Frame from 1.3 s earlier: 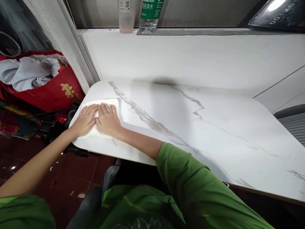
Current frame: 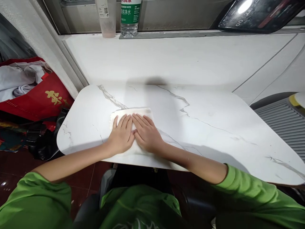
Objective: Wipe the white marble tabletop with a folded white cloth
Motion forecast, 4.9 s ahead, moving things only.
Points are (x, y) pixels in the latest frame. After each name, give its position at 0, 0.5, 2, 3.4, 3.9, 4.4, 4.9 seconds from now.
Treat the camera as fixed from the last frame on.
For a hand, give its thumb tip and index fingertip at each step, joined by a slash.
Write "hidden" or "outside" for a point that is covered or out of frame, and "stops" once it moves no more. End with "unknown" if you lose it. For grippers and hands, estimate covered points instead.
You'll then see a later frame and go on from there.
folded white cloth: (132, 130) (139, 95) (177, 105) (223, 99) (218, 121) (201, 129) (186, 95)
left hand: (133, 130)/(133, 119) (137, 94)/(139, 88) (180, 105)/(178, 96) (226, 95)/(225, 90) (223, 120)/(219, 109) (205, 131)/(204, 118) (189, 92)/(189, 86)
right hand: (136, 130)/(130, 118) (142, 93)/(138, 87) (182, 105)/(175, 96) (228, 94)/(220, 87) (224, 119)/(213, 107) (207, 129)/(198, 115) (191, 92)/(184, 85)

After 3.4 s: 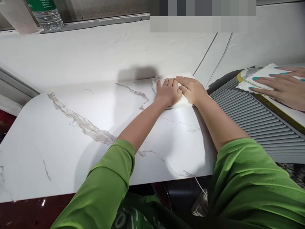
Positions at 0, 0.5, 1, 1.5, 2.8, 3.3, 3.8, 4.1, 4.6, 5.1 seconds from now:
folded white cloth: (176, 92) (171, 117) (155, 130) (143, 93) (111, 106) (109, 106) (77, 156) (78, 127) (78, 108) (26, 171)
left hand: (177, 88)/(176, 82) (173, 117)/(170, 104) (157, 133)/(156, 117) (142, 91)/(143, 84) (109, 104)/(112, 94) (104, 106)/(107, 96) (73, 157)/(78, 139) (72, 128)/(77, 116) (74, 107)/(78, 98) (21, 173)/(30, 152)
right hand: (179, 87)/(173, 80) (176, 114)/(166, 103) (160, 129)/(151, 115) (146, 89)/(140, 83) (114, 103)/(111, 95) (111, 105)/(108, 97) (77, 155)/(76, 139) (77, 125)/(76, 116) (77, 107)/(77, 99) (21, 174)/(22, 154)

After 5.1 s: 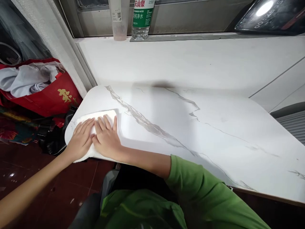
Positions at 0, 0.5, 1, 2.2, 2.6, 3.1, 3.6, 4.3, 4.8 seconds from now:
folded white cloth: (94, 135) (104, 99) (115, 101) (141, 98) (164, 136) (172, 112) (175, 103) (245, 149) (227, 105)
left hand: (93, 134)/(97, 122) (104, 98)/(107, 92) (114, 99)/(115, 92) (140, 97)/(141, 90) (168, 135)/(165, 121) (173, 110)/(173, 101) (175, 102)/(174, 94) (256, 148)/(251, 133) (230, 103)/(230, 96)
right hand: (93, 135)/(93, 122) (105, 97)/(106, 91) (117, 99)/(115, 93) (143, 97)/(140, 91) (169, 136)/(162, 122) (176, 110)/(170, 101) (178, 102)/(174, 94) (259, 146)/(240, 129) (233, 104)/(224, 96)

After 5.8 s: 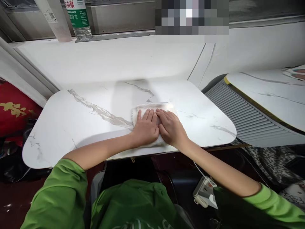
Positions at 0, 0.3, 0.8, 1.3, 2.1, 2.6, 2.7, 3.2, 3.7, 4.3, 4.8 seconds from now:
folded white cloth: (154, 125) (146, 99) (142, 92) (133, 127) (121, 95) (111, 116) (103, 123) (88, 121) (94, 97) (66, 139) (67, 114)
left hand: (157, 125)/(155, 113) (146, 99)/(146, 91) (142, 91)/(142, 85) (133, 126)/(133, 114) (118, 93)/(122, 88) (109, 115)/(111, 106) (101, 125)/(102, 114) (86, 122)/(89, 112) (93, 96)/(96, 91) (63, 141)/(67, 127) (65, 115)/(68, 106)
right hand: (159, 123)/(154, 112) (148, 97)/(143, 93) (145, 90)/(140, 86) (137, 125)/(132, 114) (123, 92)/(119, 90) (113, 113)/(111, 106) (104, 123)/(103, 113) (89, 120)/(87, 113) (96, 95)/(94, 94) (62, 141)/(64, 128) (65, 113)/(66, 108)

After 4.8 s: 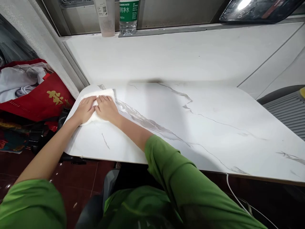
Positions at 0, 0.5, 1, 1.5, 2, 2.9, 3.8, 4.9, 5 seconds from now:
folded white cloth: (96, 106) (104, 95) (123, 124) (135, 112) (135, 97) (163, 123) (166, 109) (187, 95) (186, 95)
left hand: (95, 107)/(98, 99) (102, 95)/(105, 89) (125, 126)/(124, 114) (136, 112)/(136, 104) (135, 97)/(135, 90) (164, 123)/(163, 112) (167, 109)/(166, 100) (190, 94)/(189, 88) (190, 93)/(188, 87)
right hand: (96, 105)/(96, 100) (105, 94)/(105, 90) (126, 126)/(121, 115) (138, 112)/(135, 104) (139, 97)/(136, 91) (168, 124)/(161, 113) (171, 111)/(164, 101) (194, 93)/(185, 88) (193, 92)/(185, 88)

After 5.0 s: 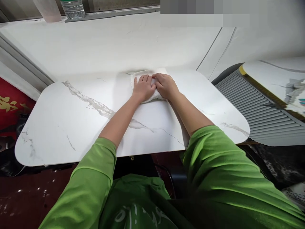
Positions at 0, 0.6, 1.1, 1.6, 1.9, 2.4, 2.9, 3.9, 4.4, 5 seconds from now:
folded white cloth: (150, 85) (194, 121) (199, 108) (184, 91) (177, 83) (173, 84) (162, 120) (144, 85) (144, 108) (130, 112)
left hand: (152, 84)/(151, 77) (199, 120)/(193, 108) (204, 106)/(199, 98) (187, 89)/(187, 84) (180, 82)/(180, 75) (175, 84)/(175, 77) (168, 122)/(165, 109) (145, 82)/(148, 76) (144, 108)/(146, 97) (127, 108)/(132, 101)
right hand: (155, 82)/(149, 78) (200, 121)/(189, 111) (206, 107)/(196, 98) (193, 90)/(184, 82) (185, 81)/(178, 75) (180, 84)/(173, 77) (171, 121)/(163, 108) (148, 80)/(143, 74) (147, 106)/(143, 96) (132, 111)/(129, 103)

